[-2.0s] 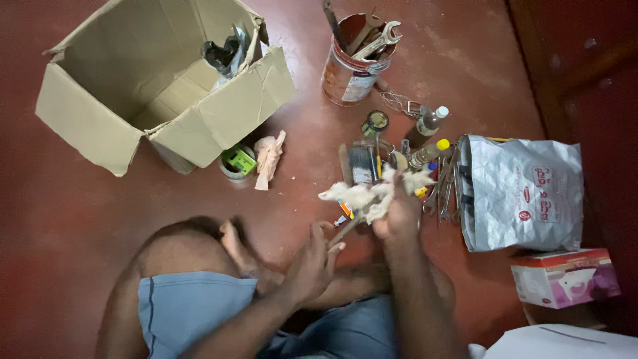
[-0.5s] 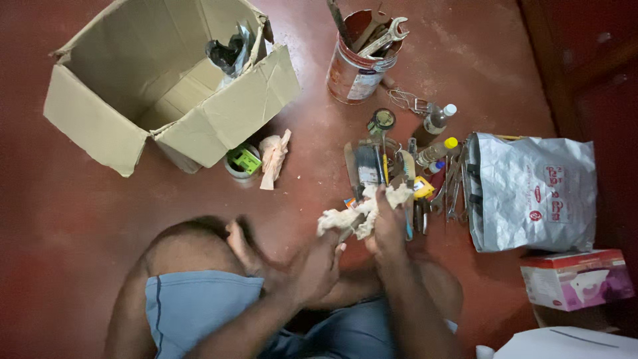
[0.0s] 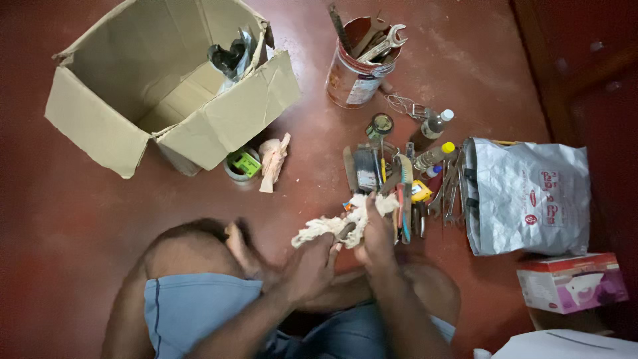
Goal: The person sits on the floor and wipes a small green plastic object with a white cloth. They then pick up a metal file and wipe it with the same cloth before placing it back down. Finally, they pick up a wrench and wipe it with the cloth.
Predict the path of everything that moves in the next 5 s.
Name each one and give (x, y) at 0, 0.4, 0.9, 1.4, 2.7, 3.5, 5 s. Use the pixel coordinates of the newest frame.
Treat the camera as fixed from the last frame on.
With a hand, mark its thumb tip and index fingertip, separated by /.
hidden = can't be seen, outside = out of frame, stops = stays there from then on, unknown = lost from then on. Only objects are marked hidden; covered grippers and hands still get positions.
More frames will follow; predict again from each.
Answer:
white cloth: (347, 221) (373, 204) (370, 200) (379, 198) (333, 222) (345, 245) (335, 258)
long metal file: (359, 217) (355, 229) (352, 223) (361, 230) (330, 241) (314, 200) (348, 172)
left hand: (339, 246)/(331, 247) (335, 254)/(325, 261) (333, 248)/(326, 250) (335, 261)/(337, 264) (321, 251)/(323, 272) (302, 233)/(297, 242) (314, 203)/(317, 195)
right hand: (373, 196)/(361, 196) (403, 186)/(388, 184) (395, 176)/(381, 175) (402, 181)/(390, 182) (351, 200)/(339, 194) (344, 232)/(343, 223) (331, 240)/(329, 239)

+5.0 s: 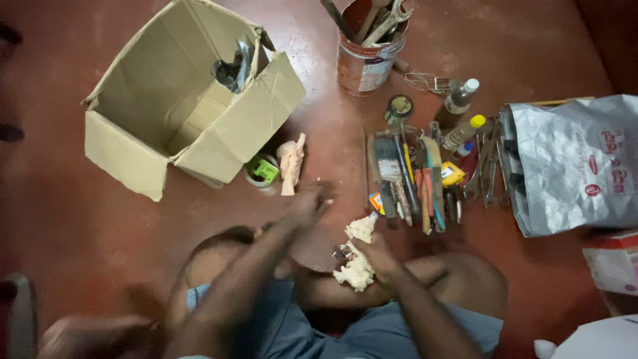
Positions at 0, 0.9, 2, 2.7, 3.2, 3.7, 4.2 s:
white cloth: (357, 255) (366, 228) (351, 234) (354, 226) (358, 220) (362, 224) (338, 220)
small green plastic object: (264, 171) (264, 171) (256, 170) (316, 206) (323, 214) (324, 216) (328, 211)
left hand: (330, 201)/(333, 191) (297, 220)/(293, 218) (277, 180)/(243, 166) (332, 228)/(306, 185) (334, 238)/(317, 198) (335, 242)/(318, 202) (341, 243)/(329, 208)
right hand: (351, 237)/(349, 236) (362, 234)/(372, 213) (351, 243)/(359, 221) (366, 223)/(367, 210) (362, 238)/(381, 221) (370, 228)/(373, 223) (342, 236)/(340, 227)

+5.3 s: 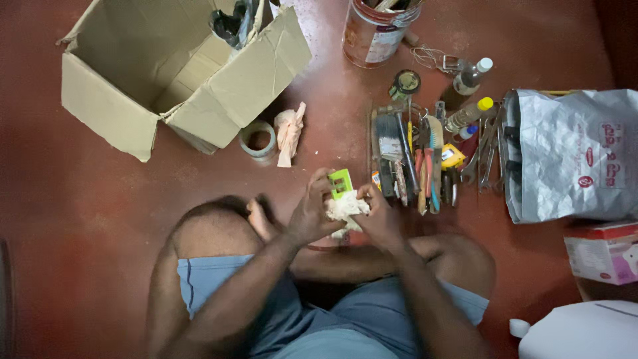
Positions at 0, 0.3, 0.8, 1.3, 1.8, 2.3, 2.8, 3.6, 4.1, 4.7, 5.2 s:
white cloth: (347, 208) (351, 214) (351, 216) (346, 205) (353, 207) (350, 212) (351, 205) (353, 186) (341, 199) (340, 203) (384, 192)
small green plastic object: (341, 184) (345, 188) (340, 189) (341, 185) (347, 185) (348, 186) (350, 191) (356, 182) (345, 186) (349, 184) (351, 187)
left hand: (346, 220)/(332, 183) (349, 224)/(335, 183) (347, 219)/(330, 178) (346, 216)/(331, 178) (350, 221)/(337, 185) (347, 224)/(335, 186) (348, 227)/(336, 189) (343, 208)/(324, 167) (334, 204)/(332, 191) (337, 198)/(338, 196) (329, 189)/(343, 197)
right hand: (347, 213)/(357, 199) (357, 218)/(361, 200) (350, 211)/(356, 196) (347, 202)/(356, 186) (352, 195)/(356, 181) (353, 200)/(355, 189) (353, 196)/(355, 180) (361, 184)/(370, 171) (350, 193)/(360, 176) (351, 201)/(359, 183) (391, 186)/(385, 179)

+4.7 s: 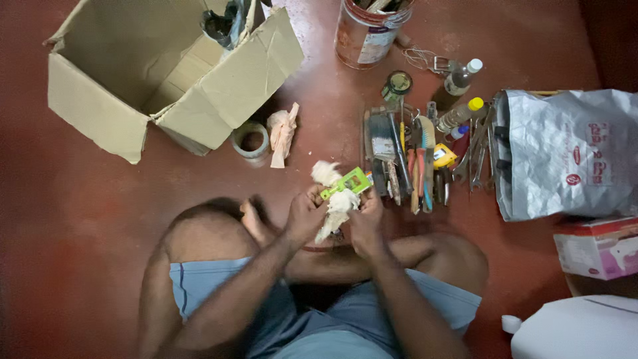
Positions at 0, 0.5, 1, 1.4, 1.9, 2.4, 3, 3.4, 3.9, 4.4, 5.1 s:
white cloth: (337, 203) (381, 193) (334, 211) (337, 209) (382, 179) (366, 195) (349, 206) (362, 191) (330, 206) (346, 202) (331, 213)
left hand: (333, 199)/(334, 196) (326, 189)/(340, 197) (328, 194)/(336, 196) (328, 191)/(334, 195) (326, 190)/(330, 197) (322, 186)/(327, 194) (326, 190)/(332, 196) stops
right hand: (348, 201)/(356, 184) (388, 187)/(381, 180) (339, 207)/(348, 189) (343, 208)/(353, 191) (387, 181)/(403, 176) (372, 197)/(383, 189) (362, 198)/(364, 190) (357, 198)/(364, 185) (332, 217)/(331, 208) (334, 212)/(336, 202) (328, 217)/(332, 208)

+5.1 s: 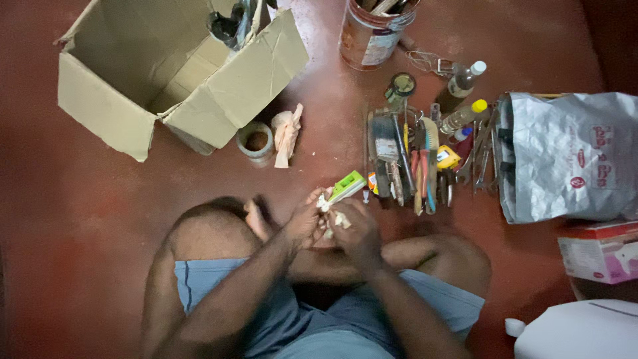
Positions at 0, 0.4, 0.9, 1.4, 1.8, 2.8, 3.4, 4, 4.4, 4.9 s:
white cloth: (333, 212) (368, 187) (369, 187) (346, 208) (343, 220) (367, 198) (379, 182) (363, 199) (359, 205) (373, 197)
left hand: (327, 191)/(331, 191) (328, 191)/(329, 197) (330, 190)/(329, 196) (326, 191)/(328, 195) (327, 189)/(328, 194) (334, 196)/(335, 197) (340, 201)/(342, 196) (340, 204)/(341, 197) (343, 207)/(343, 202) (342, 204)/(339, 197)
right hand: (330, 217)/(334, 208) (351, 198)/(355, 190) (364, 189)/(368, 184) (349, 197)/(352, 191) (345, 203)/(348, 195) (378, 192)/(383, 186) (367, 197)/(368, 189) (374, 185)/(369, 178) (376, 191)/(365, 187) (383, 187)/(386, 177)

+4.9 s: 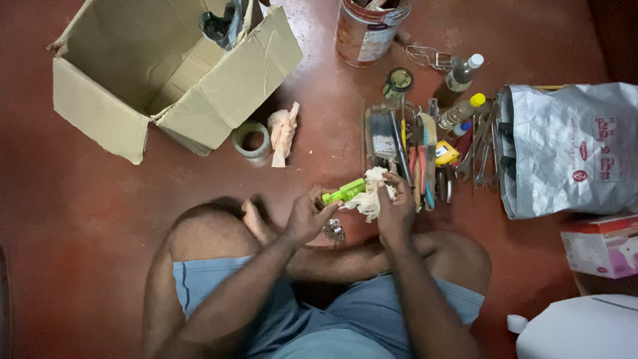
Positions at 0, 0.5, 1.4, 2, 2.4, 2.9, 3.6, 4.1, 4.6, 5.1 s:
white cloth: (370, 196) (376, 181) (351, 194) (365, 193) (360, 193) (362, 190) (358, 189) (374, 204) (356, 204) (367, 190)
left hand: (339, 204)/(336, 197) (336, 201)/(335, 195) (332, 204)/(331, 198) (336, 209)/(337, 198) (337, 212)/(337, 199) (339, 212)/(337, 198) (335, 206)/(334, 196) (334, 203)/(331, 197) (335, 203)/(331, 196) (327, 199)/(324, 193)
right hand: (380, 186)/(383, 176) (373, 182)/(375, 174) (335, 208)/(332, 195) (348, 212)/(348, 202) (336, 218)/(329, 203) (340, 219)/(333, 205) (351, 218)/(346, 203) (387, 189)/(394, 187) (358, 200)/(363, 197) (367, 199)/(372, 193)

